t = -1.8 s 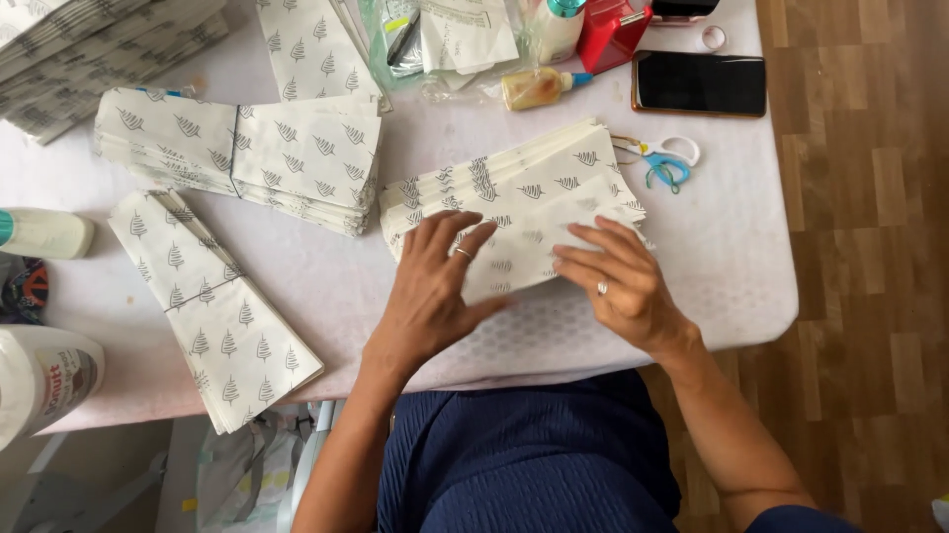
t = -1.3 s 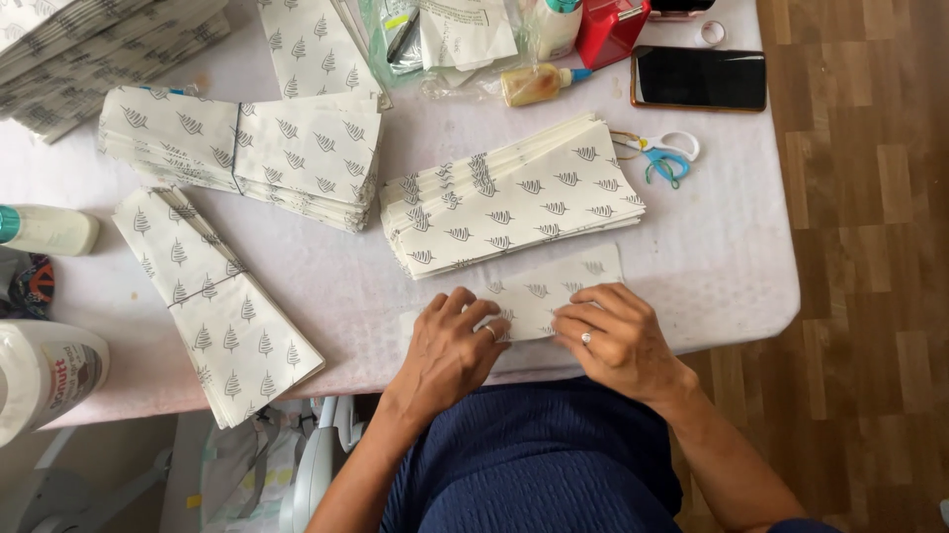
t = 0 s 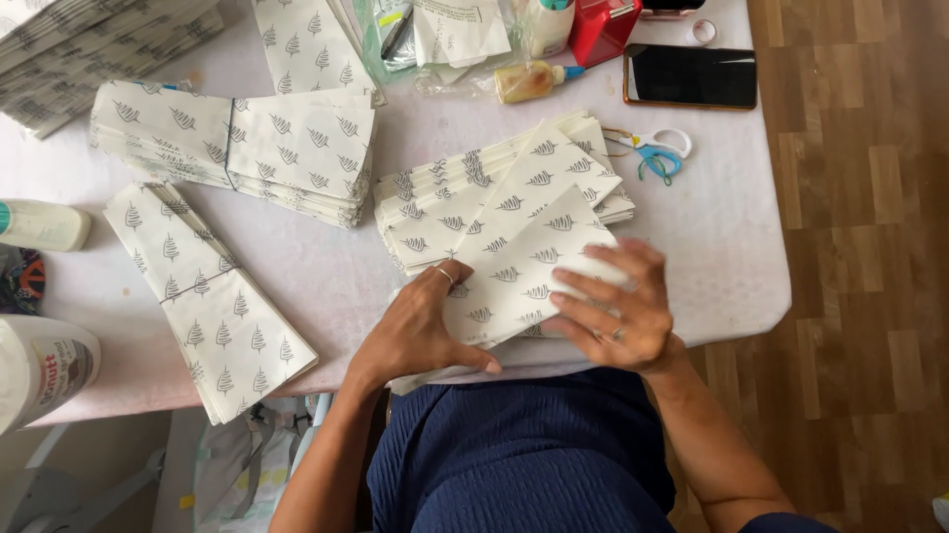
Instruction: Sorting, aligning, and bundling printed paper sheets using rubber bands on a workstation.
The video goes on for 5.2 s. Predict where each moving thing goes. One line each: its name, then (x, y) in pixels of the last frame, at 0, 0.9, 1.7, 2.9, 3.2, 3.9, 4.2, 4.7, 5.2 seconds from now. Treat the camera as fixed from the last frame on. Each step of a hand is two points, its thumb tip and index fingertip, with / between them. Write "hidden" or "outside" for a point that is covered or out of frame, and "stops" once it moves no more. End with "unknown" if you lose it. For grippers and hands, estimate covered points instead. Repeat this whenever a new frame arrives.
fern-printed paper sheet: (512, 278) (530, 309) (518, 316) (531, 307) (528, 307) hidden hidden hidden hidden
fern-printed paper sheet: (526, 185) (526, 185) (526, 185) (536, 191) (529, 195) (521, 238) (525, 291) (530, 310) (544, 309)
left hand: (494, 375)/(468, 273) (419, 384)/(417, 316) (467, 372)/(466, 316) (489, 275)/(446, 201) (484, 270)/(449, 208) (459, 310)/(460, 243) (454, 356)/(465, 273) (436, 367)/(445, 301) (501, 395)/(513, 293)
right hand: (546, 319)/(547, 299) (644, 279)/(646, 269) (602, 310)/(612, 288) (632, 295)/(633, 288) (638, 292)/(634, 288) (625, 236)/(642, 196) (597, 269)/(608, 235) (626, 277)/(634, 265) (635, 288)/(639, 272)

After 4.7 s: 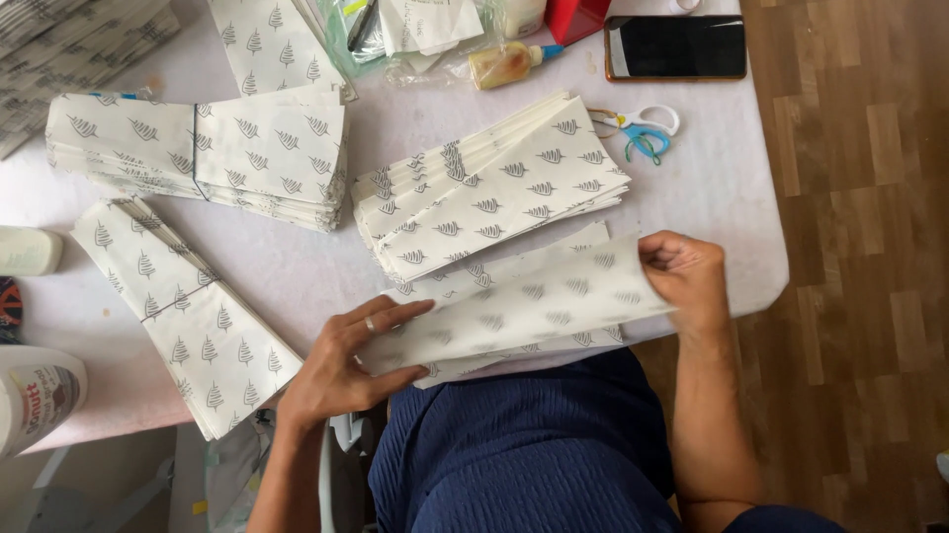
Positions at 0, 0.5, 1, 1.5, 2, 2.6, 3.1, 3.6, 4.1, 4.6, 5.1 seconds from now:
fern-printed paper sheet: (519, 303) (535, 300) (580, 260) (587, 278) hidden hidden hidden hidden hidden hidden hidden
fern-printed paper sheet: hidden hidden (383, 320) (471, 306) (521, 303) (771, 264) (520, 315) (512, 360) stops
fern-printed paper sheet: hidden hidden hidden hidden hidden hidden hidden (519, 190) (527, 204) (524, 265) (531, 293)
left hand: (425, 368)/(430, 300) (497, 391)/(502, 287) (358, 398)/(318, 307) (432, 402)/(409, 298) (471, 378)/(465, 291) (512, 349)/(476, 279) (490, 254)/(446, 188) (474, 262)/(449, 197) (469, 288)/(441, 216) (452, 328)/(454, 263) (425, 373)/(416, 297)
right hand: (620, 261)/(628, 248) (630, 272)/(633, 255) (677, 249)/(684, 234) (637, 242)/(628, 232) (598, 280)/(605, 264) (835, 270)/(853, 268) (621, 280)/(623, 272) (659, 242)/(660, 233) (682, 198)/(676, 181) (589, 249)/(608, 206) (623, 254)/(637, 242)

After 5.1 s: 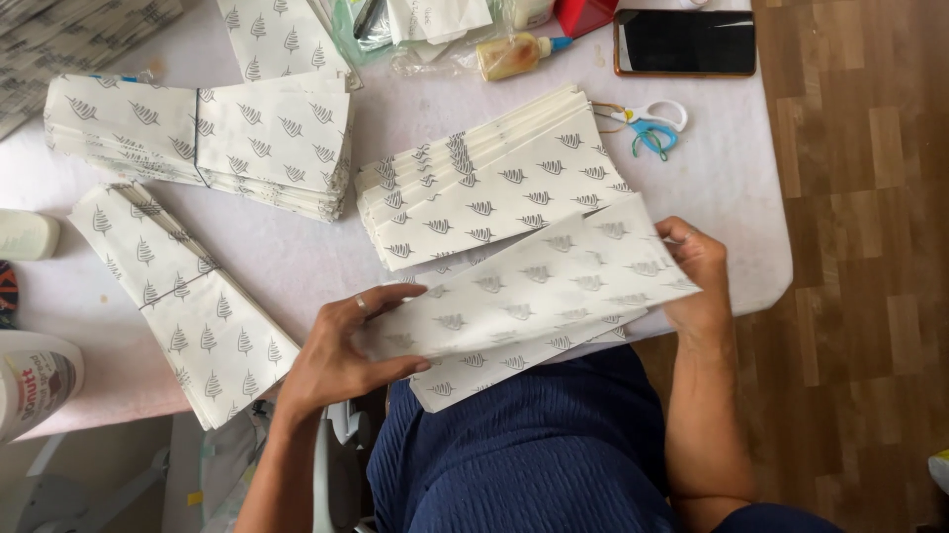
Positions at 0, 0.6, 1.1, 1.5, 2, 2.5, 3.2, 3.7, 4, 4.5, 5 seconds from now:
stack of fern-printed paper sheets: (492, 175) (492, 175) (492, 175) (492, 175) (492, 175) (492, 175) (492, 175) (478, 183) (476, 183) stops
fern-printed paper sheet: (534, 289) (800, 205) (575, 289) (841, 249) (513, 300) (508, 296) (508, 296) (508, 296) (508, 296) (508, 296) (487, 322)
left hand: (426, 367)/(419, 291) (485, 360)/(458, 285) (502, 352)/(485, 298) (489, 341)/(471, 306) (495, 264)/(453, 178) (478, 260)/(447, 198) (456, 257)/(465, 184) (554, 413)/(556, 398) (508, 331)/(553, 349) (501, 340)/(536, 349) (508, 347)/(528, 359)
right hand: (626, 251)/(640, 240) (896, 263)/(893, 241) (655, 269)/(661, 249) outside/(948, 259) (616, 269)/(617, 262) (670, 213)/(672, 204) (616, 165)/(628, 135) (527, 176)/(481, 110) (519, 179)/(491, 121) (494, 166)/(437, 146) (488, 310)/(470, 265)

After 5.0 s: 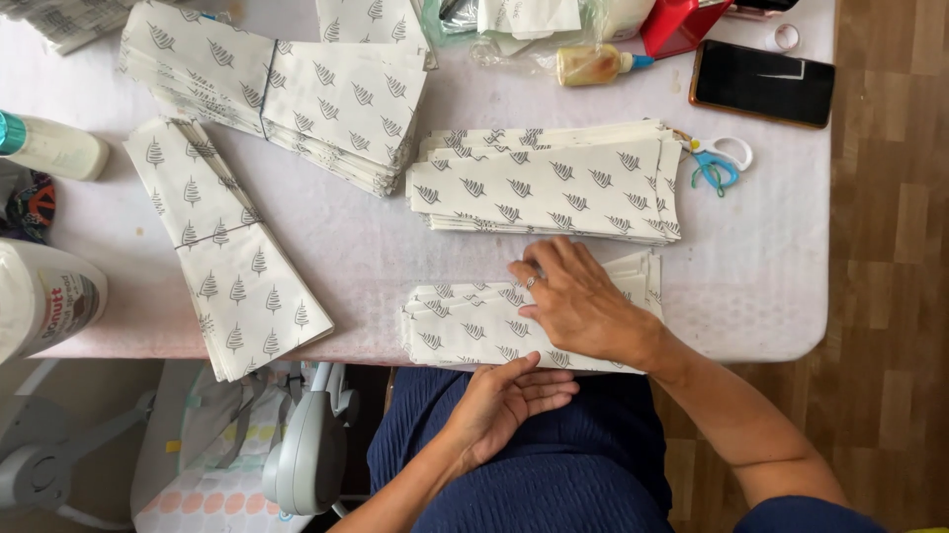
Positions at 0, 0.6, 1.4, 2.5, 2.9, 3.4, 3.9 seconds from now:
stack of fern-printed paper sheets: (546, 182) (543, 191) (498, 104) (554, 137) (546, 128) (556, 178) (549, 248)
yellow rubber band: (682, 138) hidden hidden (636, 167) (633, 157) (785, 128) (606, 161)
left hand: (537, 354)/(555, 369) (551, 268)/(546, 256) (538, 208)/(476, 161) (524, 213)/(490, 158) (518, 198)/(490, 172) (516, 218)/(493, 178) (554, 257)/(585, 210)
right hand: (520, 314)/(511, 266) (564, 196)/(539, 124) (560, 193)/(603, 142) (625, 179)/(639, 184) (624, 187)/(634, 183) (783, 128)/(791, 83) (589, 236)/(604, 172)

